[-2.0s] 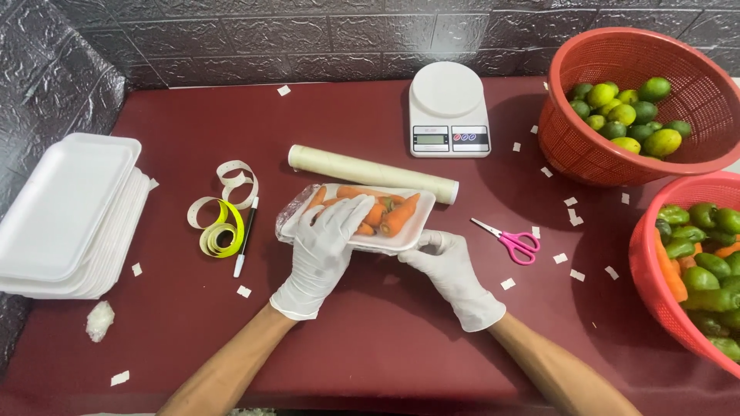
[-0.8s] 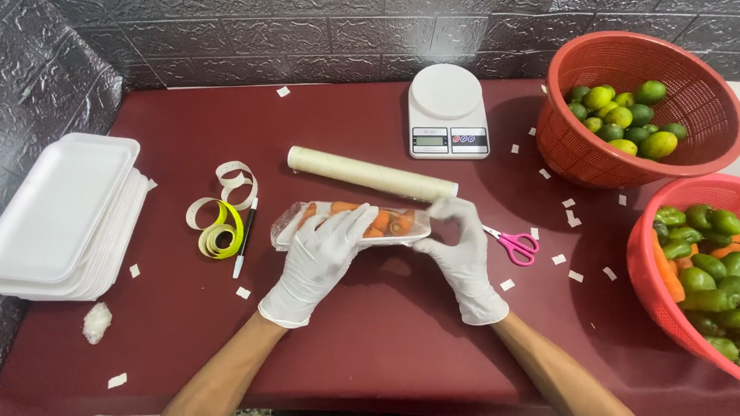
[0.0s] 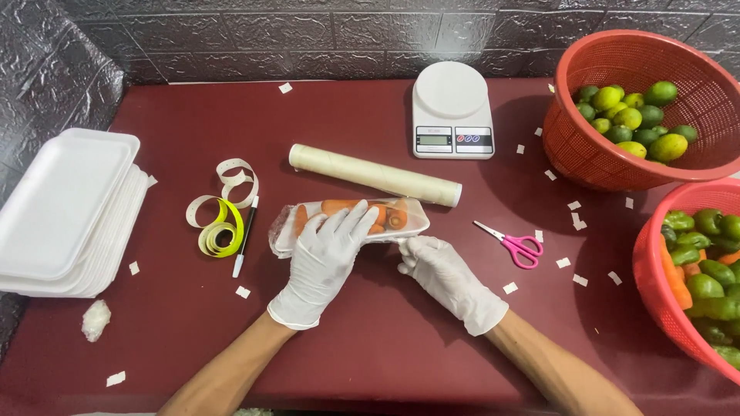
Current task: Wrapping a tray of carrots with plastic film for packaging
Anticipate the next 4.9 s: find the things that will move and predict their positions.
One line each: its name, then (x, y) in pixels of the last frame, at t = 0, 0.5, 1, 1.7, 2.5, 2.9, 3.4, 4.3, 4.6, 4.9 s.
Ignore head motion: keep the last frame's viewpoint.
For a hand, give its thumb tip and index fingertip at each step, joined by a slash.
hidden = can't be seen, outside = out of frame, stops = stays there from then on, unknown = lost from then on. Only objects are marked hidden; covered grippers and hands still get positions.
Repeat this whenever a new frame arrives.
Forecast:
white foam tray of carrots wrapped in plastic film: (356, 223) (353, 228) (357, 231) (361, 228) (365, 233) (364, 235) (361, 232) (365, 236) stops
left hand: (365, 232)/(372, 208) (361, 239)/(376, 222) (360, 243)/(377, 222) (367, 238)/(374, 213) (368, 242)/(388, 226) (367, 244)/(379, 231) (362, 241)/(374, 225) (374, 243)/(385, 239) (370, 254)/(380, 256) (374, 249)/(383, 250)
right hand: (403, 249)/(407, 259) (399, 246)/(448, 204) (402, 265)/(412, 241) (398, 257)/(403, 269) (394, 253)/(422, 212) (404, 257)/(412, 240) (410, 253)/(417, 240) (391, 260)/(400, 238) (392, 256)/(402, 237) (394, 255)/(403, 237)

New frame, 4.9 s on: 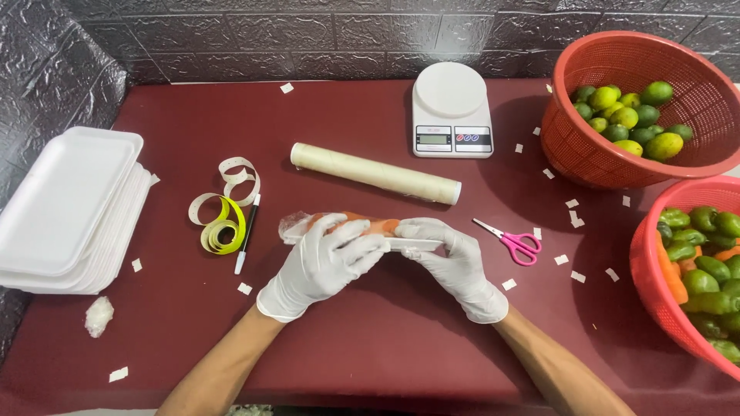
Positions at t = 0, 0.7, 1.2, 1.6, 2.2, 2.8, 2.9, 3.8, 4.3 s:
white foam tray of carrots wrapped in plastic film: (369, 233) (364, 233) (365, 234) (383, 229) (383, 231) (384, 231) (382, 232) (399, 226) (401, 224)
left hand: (376, 245)/(384, 245) (387, 242)/(370, 253) (389, 243)/(369, 259) (376, 232)/(383, 223) (378, 247)/(387, 232) (392, 239)/(382, 243) (389, 239)/(382, 236) (377, 228)/(386, 223) (373, 238)/(385, 232)
right hand: (395, 251)/(403, 234) (392, 260)/(399, 242) (391, 254)/(397, 248) (409, 241)/(417, 229) (406, 242)/(412, 231) (406, 244)/(411, 234) (404, 248)/(409, 237) (420, 237)/(424, 225) (417, 236)/(423, 226)

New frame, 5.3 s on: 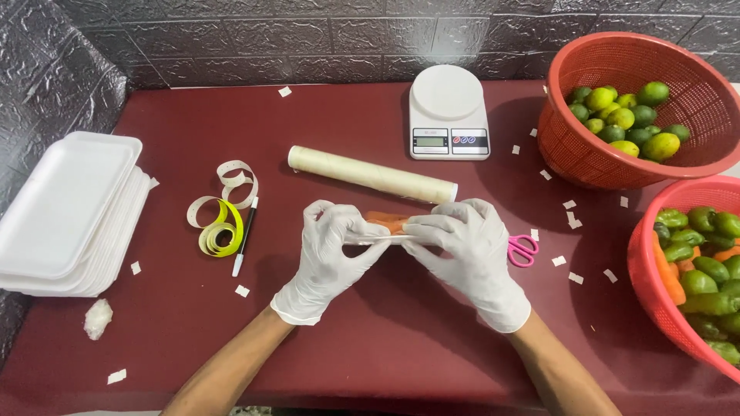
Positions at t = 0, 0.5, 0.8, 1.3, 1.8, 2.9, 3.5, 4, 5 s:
white foam tray of carrots wrapped in plastic film: (395, 229) (394, 231) (392, 229) (395, 230) (395, 230) (409, 220) (399, 225) (398, 229) (386, 219)
left hand: (385, 232)/(367, 235) (390, 238)/(380, 228) (372, 235)/(367, 228) (359, 251)/(371, 247) (384, 240)/(370, 229) (388, 240)/(364, 186) (376, 232)/(368, 223) (379, 230)/(376, 228) (362, 223)/(357, 222)
right hand: (409, 241)/(410, 233) (407, 240)/(404, 231) (409, 239)/(406, 227) (406, 233)/(408, 230) (401, 237)/(401, 230) (421, 224)/(422, 221) (418, 229)/(422, 204) (402, 235)/(404, 229) (420, 230)/(419, 215)

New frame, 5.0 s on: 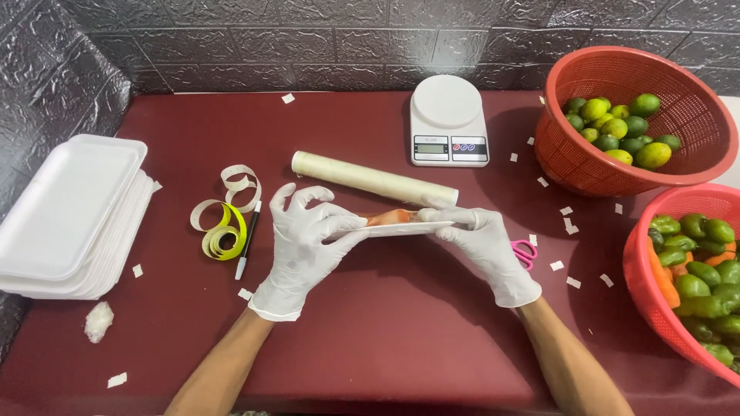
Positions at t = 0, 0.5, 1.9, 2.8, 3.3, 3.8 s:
left hand: (367, 227)/(363, 226) (364, 229)/(360, 227) (368, 234)/(363, 231) (361, 233)/(353, 213) (351, 229)/(345, 213) (345, 224)/(339, 215)
right hand: (424, 234)/(422, 220) (431, 239)/(435, 225) (419, 245)/(426, 237) (425, 232)/(428, 200) (361, 229)/(356, 214) (361, 221)/(356, 207)

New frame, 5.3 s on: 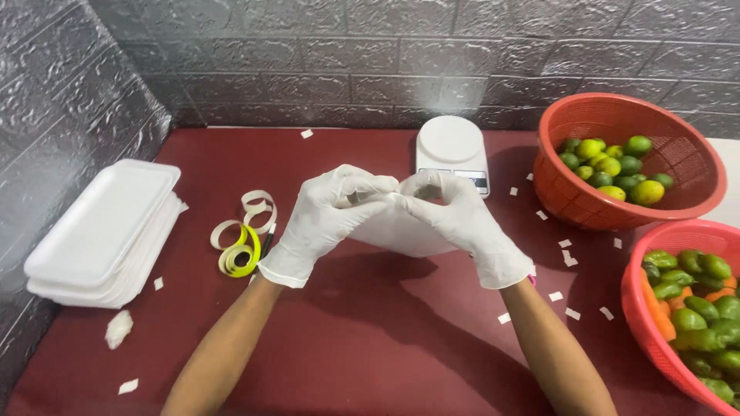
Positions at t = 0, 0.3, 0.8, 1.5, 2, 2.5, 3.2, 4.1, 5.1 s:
white foam tray of carrots wrapped in plastic film: (402, 224) (413, 222) (415, 221) (416, 219) (415, 220) (413, 222) (419, 216) (411, 218) (409, 218)
left hand: (392, 206)/(391, 186) (414, 190)/(411, 184) (405, 193)/(413, 188) (407, 193)/(383, 163) (400, 193)/(382, 167) (402, 193)/(388, 167) (399, 189)/(406, 176) (398, 190)/(396, 158) (397, 191)/(389, 160)
right hand: (400, 206)/(399, 196) (403, 198)/(408, 192) (405, 192)/(410, 186) (402, 196)/(412, 187) (410, 190)/(418, 187) (403, 200)/(406, 183) (402, 181)/(409, 170) (400, 193)/(404, 182) (401, 197)/(402, 187)

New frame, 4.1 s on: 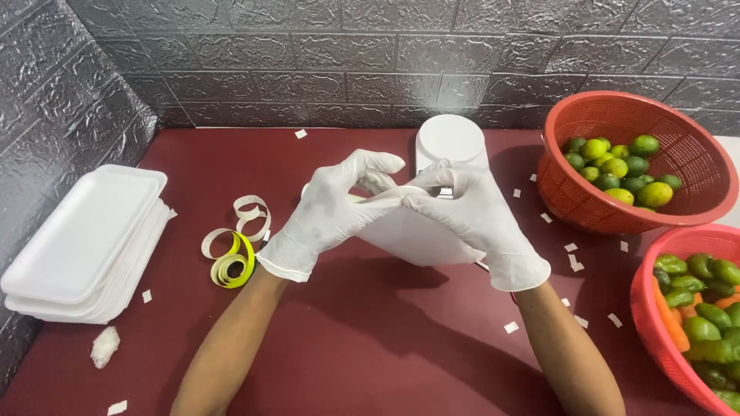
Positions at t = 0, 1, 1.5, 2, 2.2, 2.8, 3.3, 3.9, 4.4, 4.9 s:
white foam tray of carrots wrapped in plastic film: (414, 231) (411, 231) (427, 220) (433, 218) (433, 216) (434, 218) (441, 222) (434, 225) (443, 221) (450, 223)
left hand: (400, 201)/(397, 167) (399, 202)/(390, 169) (387, 210)/(392, 185) (398, 179)/(402, 177) (381, 169)/(377, 203) (408, 188)/(402, 192) (408, 213)/(418, 199) (419, 200)/(416, 186) (400, 216)/(409, 183) (413, 191)/(415, 195)
right hand: (402, 204)/(406, 193) (402, 208)/(404, 196) (434, 184)/(441, 181) (440, 183)/(447, 182) (445, 178)/(450, 176) (442, 177)/(445, 173) (440, 184)/(446, 178) (430, 193)/(439, 188) (450, 196)/(455, 186) (447, 196)/(450, 188)

